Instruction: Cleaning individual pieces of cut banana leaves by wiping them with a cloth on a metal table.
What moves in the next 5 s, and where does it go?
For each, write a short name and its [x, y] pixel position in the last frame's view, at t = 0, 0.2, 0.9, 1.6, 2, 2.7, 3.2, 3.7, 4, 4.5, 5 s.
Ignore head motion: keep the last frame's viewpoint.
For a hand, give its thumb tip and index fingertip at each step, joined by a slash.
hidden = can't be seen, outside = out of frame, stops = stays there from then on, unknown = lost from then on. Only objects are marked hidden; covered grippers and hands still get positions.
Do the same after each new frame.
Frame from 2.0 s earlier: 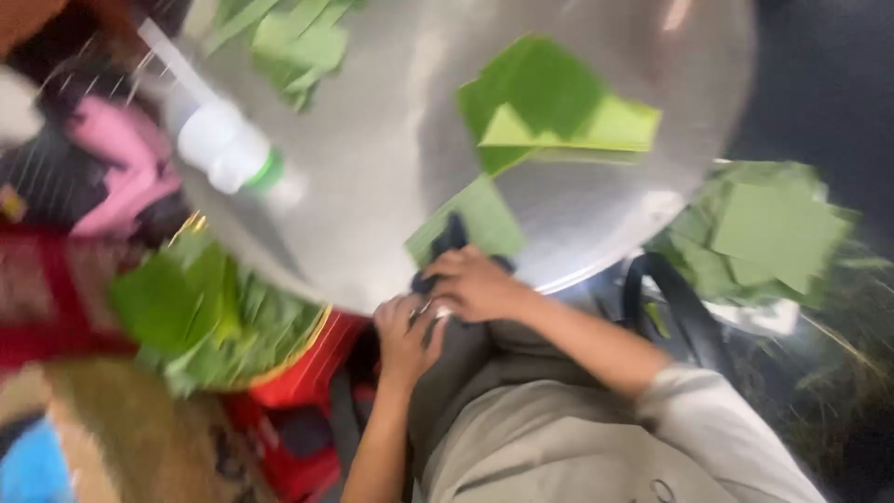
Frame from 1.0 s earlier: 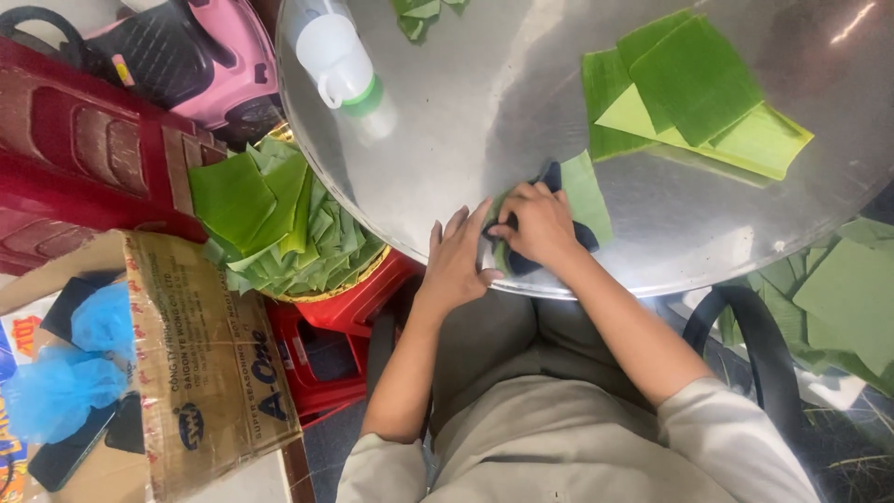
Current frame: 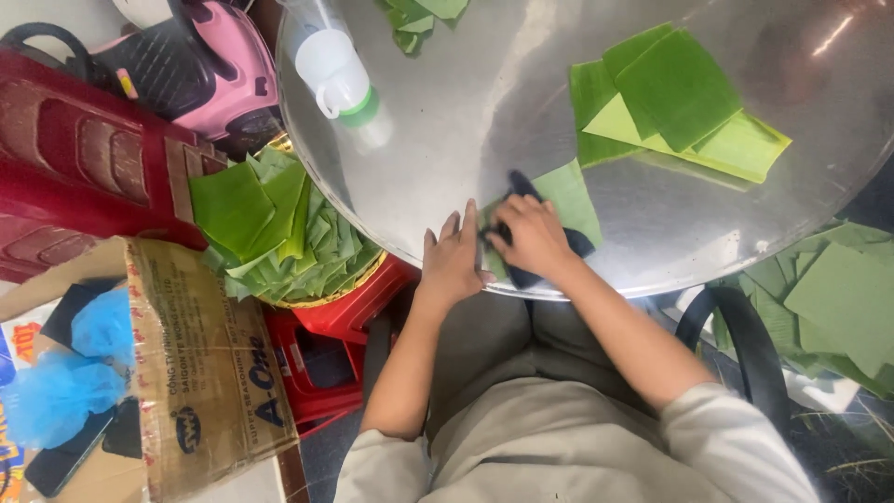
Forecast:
dark cloth: [536, 238] [530, 221] [529, 246] [536, 245] [580, 224] [538, 263] [620, 244] [533, 252] [566, 229] [564, 233] [602, 232]
left hand: [488, 279]/[471, 204] [489, 279]/[468, 203] [492, 278]/[482, 220] [488, 280]/[477, 219] [495, 284]/[485, 237] stops
right hand: [493, 240]/[500, 231] [489, 204]/[490, 200] [501, 250]/[481, 225] [499, 254]/[490, 211] [541, 212]/[556, 170] [511, 270]/[487, 242] [594, 233]/[584, 211] [505, 253]/[489, 232] [529, 218]/[527, 190] [533, 222]/[524, 198] [569, 216]/[561, 191]

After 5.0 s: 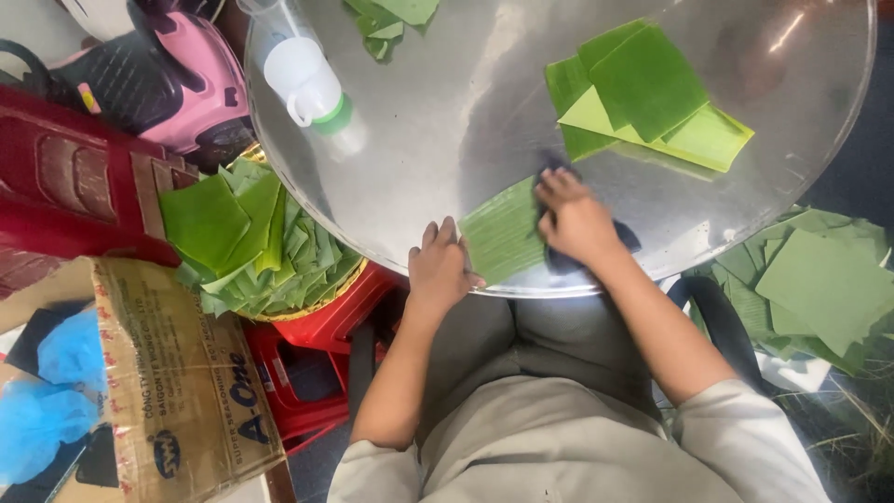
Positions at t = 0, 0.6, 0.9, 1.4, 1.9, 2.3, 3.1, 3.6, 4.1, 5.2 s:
dark cloth: [580, 231] [567, 217] [560, 251] [589, 235] [600, 256] [602, 270] [594, 221] [612, 267] stops
pale green banana leaf piece: [514, 229] [514, 229] [514, 229] [514, 229] [514, 229] [514, 229] [514, 229] [520, 224] [451, 186] [266, 245]
left hand: [481, 284]/[464, 244] [479, 284]/[461, 245] [480, 282]/[462, 245] [481, 280]/[463, 243] [481, 279]/[462, 245] [476, 270]/[460, 247] [481, 278]/[463, 257] [479, 242]/[466, 236] [389, 213]/[396, 206] [576, 168]/[582, 135]
right hand: [547, 217]/[537, 192] [535, 204]/[526, 179] [530, 251]/[505, 235] [557, 234]/[536, 212] [574, 265]/[552, 252] [587, 253]/[574, 245] [565, 213]/[553, 193] [600, 270]/[578, 266] [614, 257]/[599, 255] [605, 257]/[590, 254]

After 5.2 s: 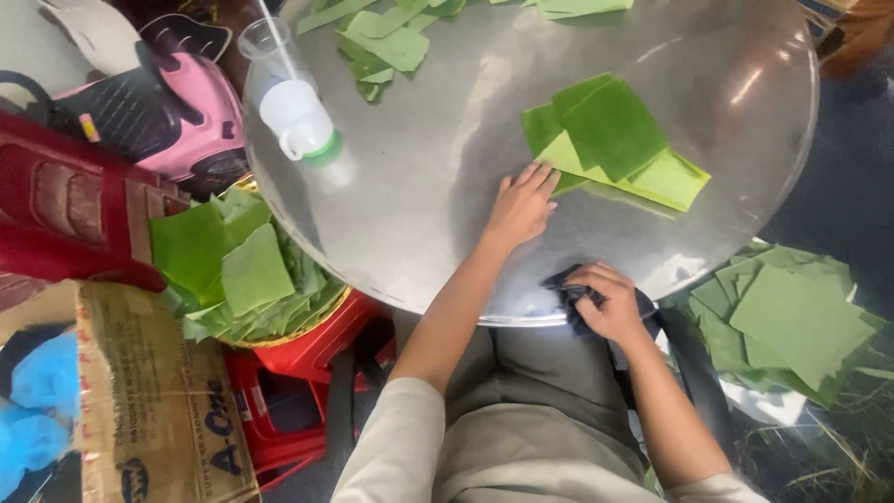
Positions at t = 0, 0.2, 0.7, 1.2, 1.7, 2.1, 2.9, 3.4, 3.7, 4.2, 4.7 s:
dark cloth: [587, 298] [588, 298] [542, 299] [501, 301] [527, 281] [502, 258] [444, 256] [443, 266] [439, 271] [445, 271] [449, 279]
long yellow-green banana leaf piece: [626, 172] [625, 174] [502, 253] [420, 248] [446, 249] [436, 232] [449, 216] [447, 218] [448, 216] [449, 216] [454, 222]
dark green banana leaf piece: [615, 129] [612, 134] [498, 204] [455, 195] [461, 166] [487, 141] stops
dark green banana leaf piece: [591, 115] [588, 118] [478, 192] [447, 188] [453, 175] [483, 151] [489, 145] stops
left hand: [552, 204]/[557, 175] [559, 209]/[555, 179] [455, 305]/[451, 278] [405, 245]/[382, 251] [441, 295]/[440, 266] [409, 284]/[410, 271] [441, 307]/[423, 288] [439, 309]/[420, 289] [438, 311]/[420, 291] stops
right hand: [578, 288]/[565, 285] [579, 289]/[563, 287] [550, 285]/[533, 280] [473, 286]/[451, 276] [517, 262]/[484, 235] [489, 239]/[467, 203] [421, 270]/[410, 256] [431, 280]/[409, 274] [432, 290]/[392, 258] [431, 284]/[399, 258] [445, 296]/[411, 262]

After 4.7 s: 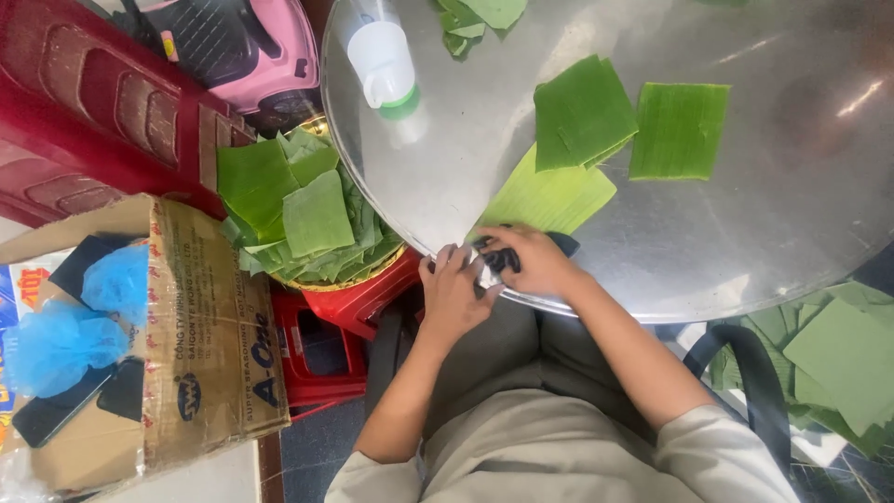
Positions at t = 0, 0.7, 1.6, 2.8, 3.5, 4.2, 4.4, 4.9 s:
dark cloth: [514, 256] [528, 240] [546, 283] [528, 276] [564, 320] [534, 259] [543, 284] [552, 252]
long yellow-green banana leaf piece: [542, 197] [544, 202] [543, 217] [550, 216] [550, 221] [545, 222] [555, 237] [560, 236]
left hand: [503, 289]/[484, 269] [491, 285]/[483, 265] [500, 291]/[481, 268] [496, 298]/[477, 256] [518, 290]/[478, 263] [483, 251]/[471, 263] [495, 280]/[476, 269] [503, 298]/[479, 255]
right hand: [507, 272]/[477, 232] [511, 252]/[492, 200] [537, 279]/[515, 242] [508, 281]/[488, 263] [532, 318]/[522, 325] [508, 256]/[502, 248] [515, 287]/[508, 281] [541, 235]/[525, 224]

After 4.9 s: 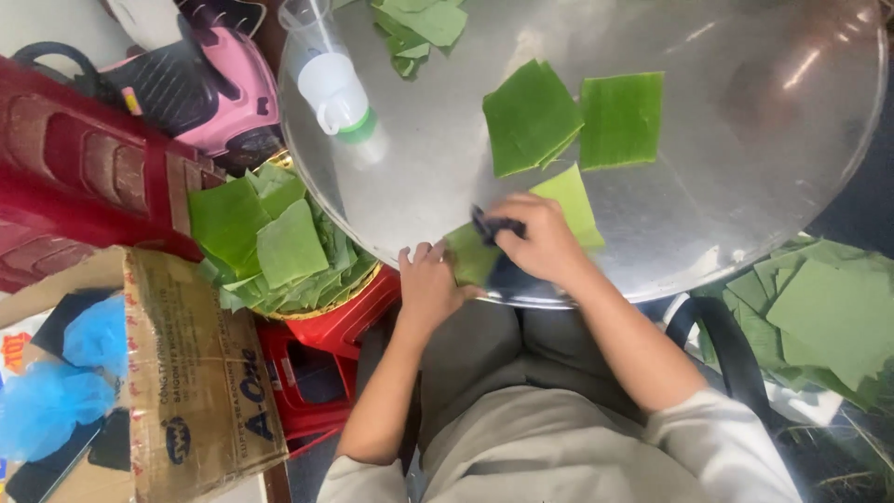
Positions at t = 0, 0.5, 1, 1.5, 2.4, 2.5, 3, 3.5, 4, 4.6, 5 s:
dark cloth: [514, 246] [471, 249] [569, 219] [484, 241] [522, 231] [555, 218] [491, 248] [575, 236] [492, 261] [614, 221] [492, 254]
left hand: [479, 297]/[450, 259] [474, 284]/[458, 261] [487, 292]/[458, 247] [476, 281]/[455, 253] [485, 289]/[454, 249] [485, 291]/[455, 247] [473, 277]/[452, 249] [484, 293]/[453, 247] [479, 295]/[453, 253] stops
right hand: [501, 231]/[485, 223] [465, 255]/[456, 232] [559, 216]/[550, 199] [463, 257]/[452, 234] [501, 238]/[493, 223] [537, 216]/[530, 200] [461, 259]/[453, 240] [553, 243]/[541, 226] [476, 278]/[460, 279] [590, 231]/[579, 218] [470, 274]/[456, 261]

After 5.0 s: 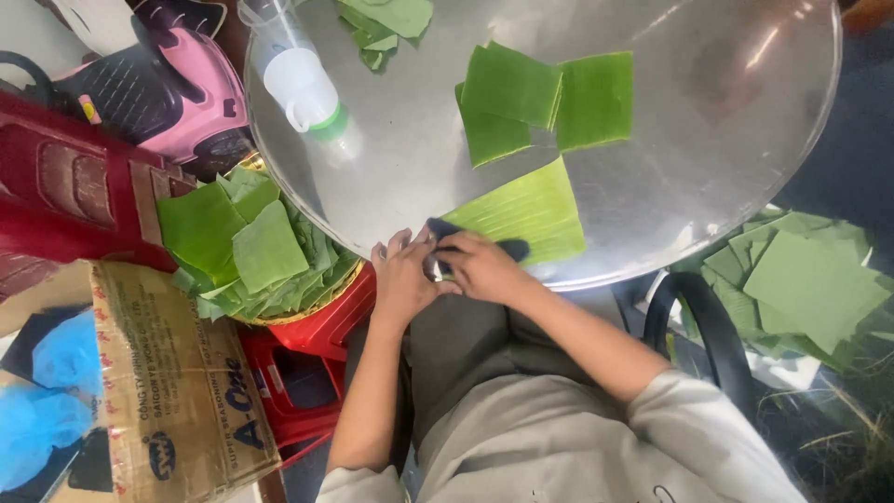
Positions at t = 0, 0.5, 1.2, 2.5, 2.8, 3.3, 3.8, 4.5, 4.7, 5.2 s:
dark cloth: [472, 247] [561, 186] [608, 217] [618, 249] [615, 249] [484, 243] [458, 239] [500, 240] [453, 255] [550, 240]
long yellow-green banana leaf piece: [511, 219] [500, 227] [502, 225] [520, 232] [499, 211] [498, 229] [501, 217] [495, 227] [502, 220] [482, 229]
left hand: [460, 291]/[434, 243] [465, 291]/[432, 241] [461, 293]/[433, 244] [448, 279]/[462, 262] [411, 245]/[410, 236] [428, 239]/[390, 211] [434, 283]/[411, 235] [433, 282]/[410, 230] [426, 284]/[408, 231] [435, 284]/[409, 230]
right hand: [452, 268]/[436, 256] [532, 195]/[525, 181] [576, 217]/[567, 205] [627, 247]/[613, 237] [622, 247]/[609, 237] [485, 242]/[470, 225] [427, 242]/[417, 214] [471, 231]/[464, 208] [425, 267]/[409, 241] [519, 233]/[505, 211]

